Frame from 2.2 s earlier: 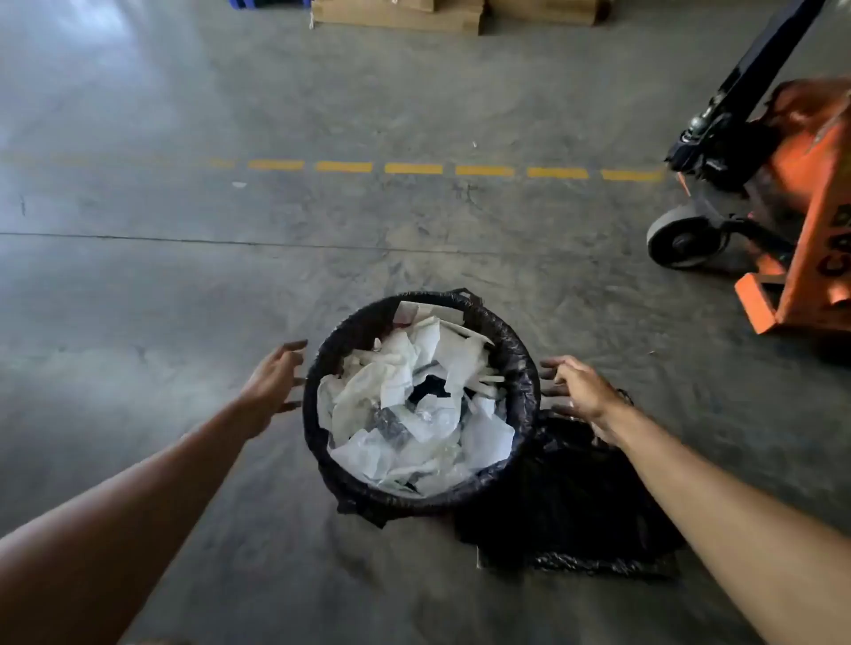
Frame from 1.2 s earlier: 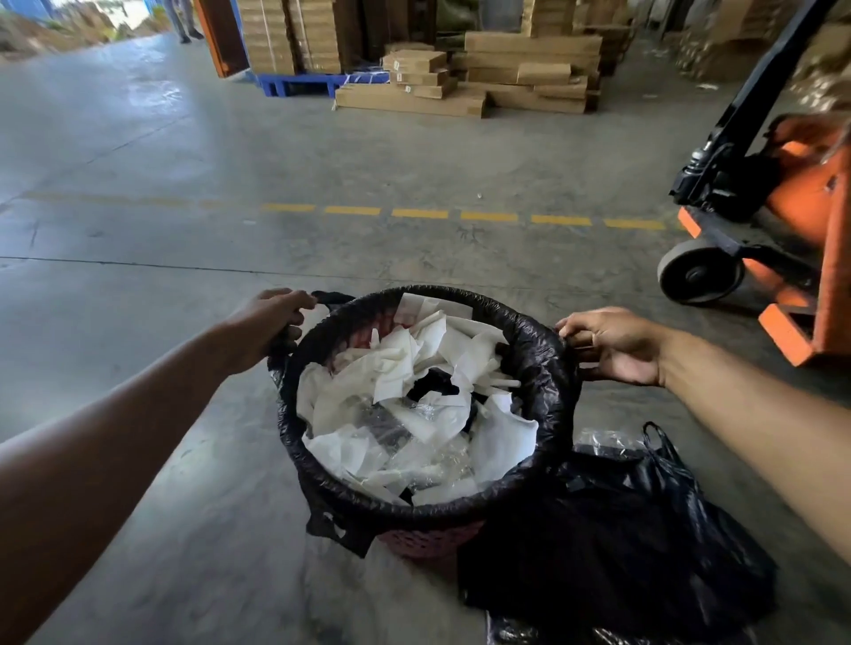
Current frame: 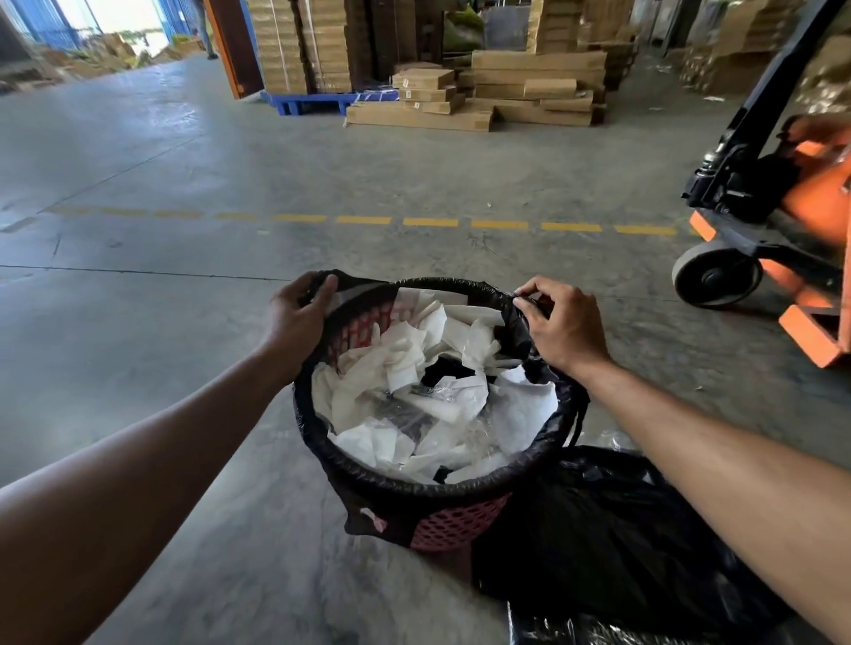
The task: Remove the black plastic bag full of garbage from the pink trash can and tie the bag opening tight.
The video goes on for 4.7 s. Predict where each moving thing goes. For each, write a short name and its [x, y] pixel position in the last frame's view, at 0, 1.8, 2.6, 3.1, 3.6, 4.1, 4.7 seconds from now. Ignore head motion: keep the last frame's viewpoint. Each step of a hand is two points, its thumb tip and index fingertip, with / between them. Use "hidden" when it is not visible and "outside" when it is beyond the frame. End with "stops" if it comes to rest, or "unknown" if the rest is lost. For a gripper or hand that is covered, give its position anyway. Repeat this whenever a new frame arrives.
left hand: [336, 275]/[343, 284] [302, 208]/[317, 237] [444, 273]/[477, 309] [437, 261]/[462, 290] [400, 259]/[446, 297] [446, 272]/[421, 309] [443, 325]/[426, 338]
right hand: [516, 298]/[518, 297] [613, 203]/[610, 230] [483, 242]/[464, 238] [454, 280]/[452, 277] [445, 294]/[452, 294] [430, 343]/[449, 348] [449, 291]/[430, 287]

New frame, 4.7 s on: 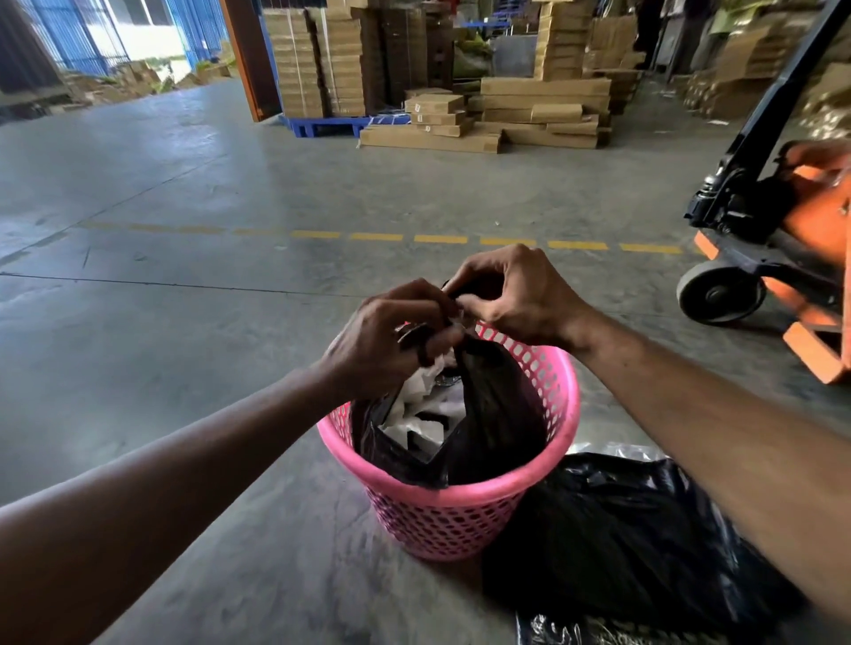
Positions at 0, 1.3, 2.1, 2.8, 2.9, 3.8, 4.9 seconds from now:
pink plastic trash can: [447, 465] [447, 465] [447, 465] [447, 465] [447, 465] [447, 465] [440, 448]
left hand: [458, 331]/[442, 343] [357, 373]/[368, 384] [465, 332]/[476, 330] [433, 316]/[451, 332] [436, 319]/[451, 333] [447, 326]/[446, 346] [447, 339]/[436, 331]
right hand: [463, 301]/[446, 297] [528, 385]/[526, 386] [463, 305]/[460, 302] [479, 361]/[473, 359] [470, 390]/[469, 400] [460, 341]/[447, 306] [558, 372]/[556, 355]

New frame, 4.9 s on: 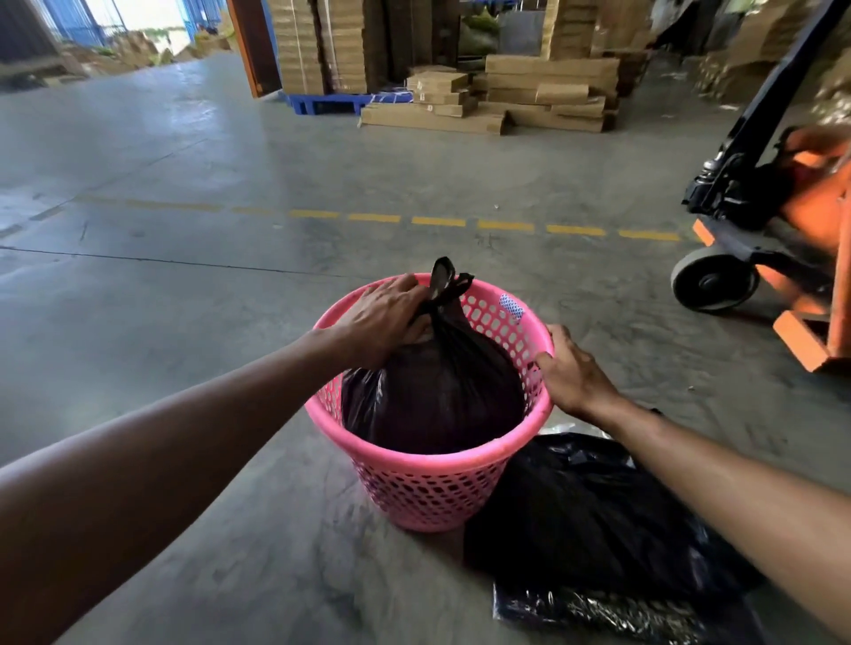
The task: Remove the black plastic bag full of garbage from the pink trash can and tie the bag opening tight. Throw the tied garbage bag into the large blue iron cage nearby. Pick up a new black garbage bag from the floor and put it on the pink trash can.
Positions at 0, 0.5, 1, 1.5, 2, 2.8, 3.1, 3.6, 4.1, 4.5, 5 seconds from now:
black garbage bag filled with paper: [433, 379] [251, 288] outside outside outside outside outside hidden hidden hidden hidden
pink plastic trash can: [429, 426] [453, 421] [453, 421] [453, 421] [453, 421] [453, 421] [453, 421] [499, 408] [441, 390] [419, 383] [424, 386]
empty black plastic bag: [605, 516] [605, 516] [605, 516] [605, 516] [605, 516] [605, 516] [605, 516] [605, 516] [605, 516] [605, 516] [642, 491]

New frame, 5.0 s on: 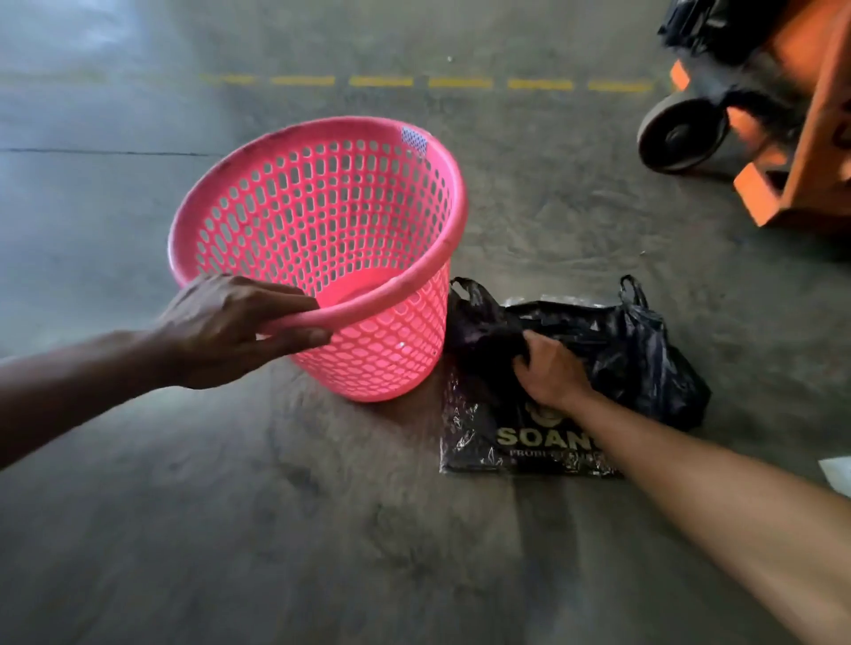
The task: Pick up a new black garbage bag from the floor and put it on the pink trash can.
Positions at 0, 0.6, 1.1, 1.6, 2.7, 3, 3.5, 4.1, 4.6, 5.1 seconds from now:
pink plastic trash can: [335, 259] [218, 284] stops
empty black plastic bag: [578, 352] [330, 41] [389, 209] [353, 233] [345, 252] [333, 258] [341, 246] [329, 220] [337, 237] [358, 280]
left hand: [326, 331]/[312, 335] [224, 126]/[308, 181] [277, 187]/[215, 126] [261, 178]/[249, 169] [233, 137]/[225, 147] [317, 124]/[296, 140] [333, 84]/[310, 73] outside outside [327, 220]/[303, 232]
right hand: [518, 352]/[523, 348] [340, 41]/[349, 21] [450, 120]/[499, 67] [438, 170]/[443, 165] [452, 88]/[473, 125] [377, 158]/[386, 161] [462, 85]/[476, 50] [534, 40]/[556, 15] [502, 59]/outside [468, 181]/[431, 191]

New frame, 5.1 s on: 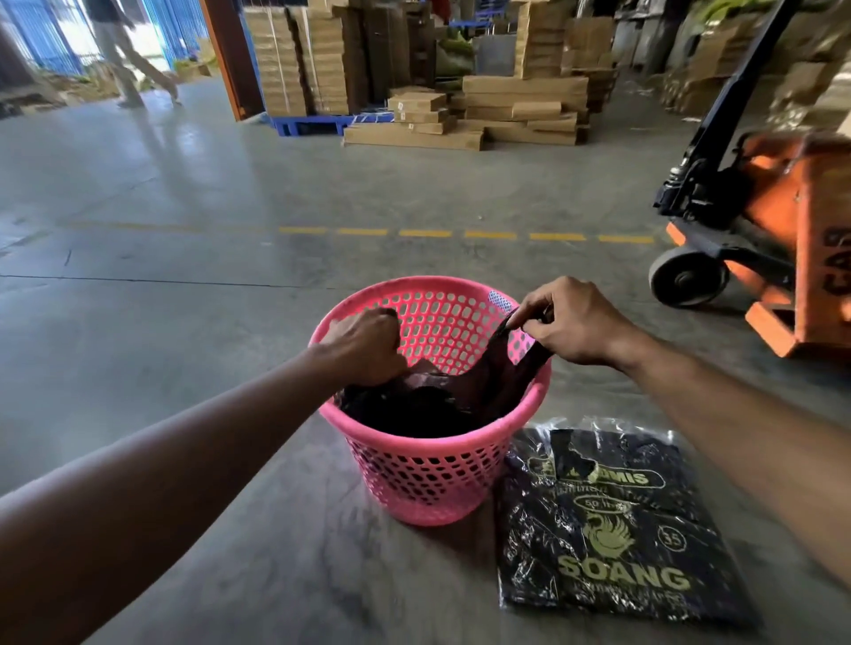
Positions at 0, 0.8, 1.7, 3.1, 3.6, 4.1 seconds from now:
pink plastic trash can: [429, 406] [429, 406] [429, 406] [426, 423] [426, 405] [418, 411]
empty black plastic bag: [436, 396] [427, 390] [425, 389] [440, 424] [436, 384] [431, 376]
left hand: [420, 348]/[393, 355] [266, 433]/[283, 349] [291, 344]/[282, 347] [355, 307]/[363, 312] unknown
right hand: [535, 322]/[506, 329] [603, 431]/[586, 380] [559, 321]/[558, 335] [501, 298]/[511, 297] [519, 321]/[521, 332] [535, 362]/[531, 370]

